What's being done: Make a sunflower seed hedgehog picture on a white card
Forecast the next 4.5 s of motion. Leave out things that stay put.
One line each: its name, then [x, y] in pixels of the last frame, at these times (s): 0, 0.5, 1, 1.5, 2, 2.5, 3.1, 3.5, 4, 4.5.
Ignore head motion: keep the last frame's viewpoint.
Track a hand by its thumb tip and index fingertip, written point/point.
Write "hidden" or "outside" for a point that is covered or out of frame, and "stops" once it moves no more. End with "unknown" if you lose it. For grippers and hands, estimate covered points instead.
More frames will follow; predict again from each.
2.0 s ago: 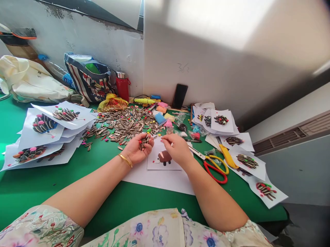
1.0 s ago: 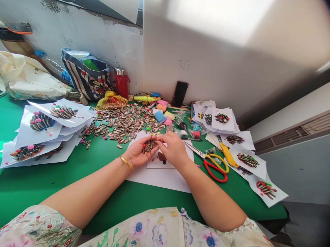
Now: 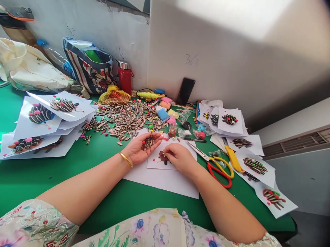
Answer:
striped sunflower seed: hidden hidden hidden hidden hidden [158, 144] [165, 145] [163, 152] [161, 154] [161, 154]
right hand: [167, 153]/[165, 156] [165, 154]/[161, 158] [164, 154]/[162, 159] [166, 151]/[162, 153] [156, 145]/[155, 145] [162, 147]/[160, 148] [167, 146]/[166, 145] [167, 150]/[163, 153] [166, 151]/[161, 155] [165, 153]/[160, 157]

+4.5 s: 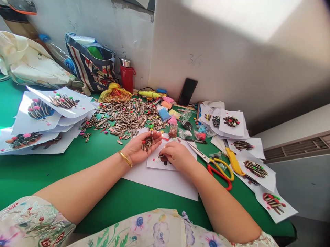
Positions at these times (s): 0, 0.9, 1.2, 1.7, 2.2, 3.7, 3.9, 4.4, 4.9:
handful of sunflower seeds: [147, 143] [150, 152] [150, 146] [148, 144] [148, 144] [148, 144] [148, 144] [148, 144] [153, 151]
striped sunflower seed: hidden [152, 146] [166, 143] [172, 149] [167, 158] [166, 156] hidden hidden hidden
left hand: [152, 133]/[155, 132] [157, 137]/[161, 136] [155, 136]/[158, 135] [154, 133]/[158, 133] [154, 134]/[158, 134] [152, 133]/[156, 133] [151, 131]/[154, 134] [150, 132]/[154, 133] [155, 136]/[166, 136]
right hand: [165, 153]/[160, 157] [156, 145]/[153, 147] [170, 144]/[170, 145] [176, 151]/[171, 151] [172, 159]/[169, 162] [170, 153]/[168, 154] [170, 152]/[167, 153] [173, 148]/[168, 147] [167, 150]/[160, 146]

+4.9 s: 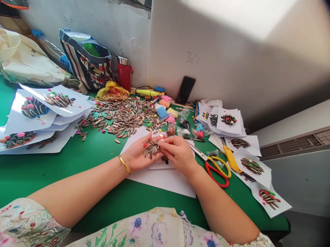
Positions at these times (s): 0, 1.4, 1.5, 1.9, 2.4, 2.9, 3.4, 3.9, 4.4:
handful of sunflower seeds: [151, 150] [145, 142] [146, 144] [146, 145] [146, 145] [146, 144] [146, 144] [150, 148] [151, 151]
striped sunflower seed: hidden [173, 141] [172, 143] [163, 149] [162, 151] [161, 152] [161, 152] hidden hidden
left hand: [153, 134]/[164, 135] [146, 129]/[156, 129] [146, 130]/[157, 130] [146, 130]/[157, 130] [147, 130]/[157, 130] [147, 130]/[158, 131] [147, 130]/[158, 130] [151, 131]/[163, 134] [153, 133]/[166, 138]
right hand: [164, 148]/[158, 145] [176, 145]/[173, 145] [174, 146]/[172, 146] [166, 149]/[162, 151] [165, 148]/[161, 151] [165, 150]/[161, 153] [165, 150]/[160, 154] [165, 145]/[158, 142] [167, 143]/[160, 140]

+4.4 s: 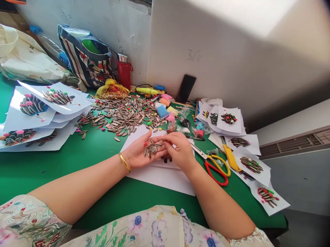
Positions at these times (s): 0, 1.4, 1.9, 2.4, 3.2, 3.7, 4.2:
handful of sunflower seeds: [151, 149] [143, 145] [143, 145] [143, 145] [144, 143] [148, 144] [149, 146]
left hand: [153, 131]/[166, 136] [153, 134]/[156, 134] [153, 133]/[156, 134] [154, 134]/[156, 134] [151, 132]/[155, 131] [145, 127]/[159, 130] [146, 129]/[160, 132]
right hand: [166, 141]/[160, 139] [168, 158]/[165, 161] [168, 157]/[165, 160] [167, 158]/[165, 162] [169, 155]/[167, 158] [157, 152]/[155, 150] [160, 146]/[157, 147]

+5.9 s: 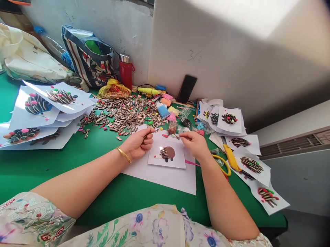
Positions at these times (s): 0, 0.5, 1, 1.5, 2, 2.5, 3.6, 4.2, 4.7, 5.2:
striped sunflower seed: [177, 137] [168, 146] [166, 146] [165, 148] [164, 148] hidden hidden hidden hidden hidden
left hand: [152, 129]/[153, 131] [161, 143]/[163, 147] [160, 148]/[160, 153] [160, 149]/[158, 155] [159, 150]/[156, 155] [161, 149]/[158, 154] [150, 129]/[163, 134] [150, 128]/[165, 133] [153, 130]/[167, 135] [148, 129]/[158, 131]
right hand: [183, 137]/[179, 135] [173, 146]/[169, 146] [169, 146]/[164, 145] [169, 146]/[165, 149] [168, 146]/[165, 150] [174, 143]/[168, 142] [169, 143]/[164, 139] [177, 139]/[171, 135] [171, 142]/[166, 141] [177, 144]/[171, 143]

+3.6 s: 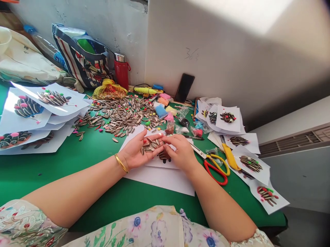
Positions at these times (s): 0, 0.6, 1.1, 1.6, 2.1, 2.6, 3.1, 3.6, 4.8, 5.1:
striped sunflower seed: hidden hidden [162, 142] [169, 141] [165, 149] [164, 150] [163, 150] hidden hidden hidden
left hand: [147, 130]/[160, 134] [147, 129]/[162, 134] [149, 131]/[164, 136] [145, 130]/[155, 132] stops
right hand: [166, 144]/[161, 140] [174, 139]/[168, 136] [168, 143]/[163, 142] [174, 144]/[169, 143] [171, 148]/[168, 152] [169, 148]/[166, 152] [167, 149]/[165, 152] [168, 146]/[165, 149] [174, 145]/[171, 144] [173, 151]/[171, 150]

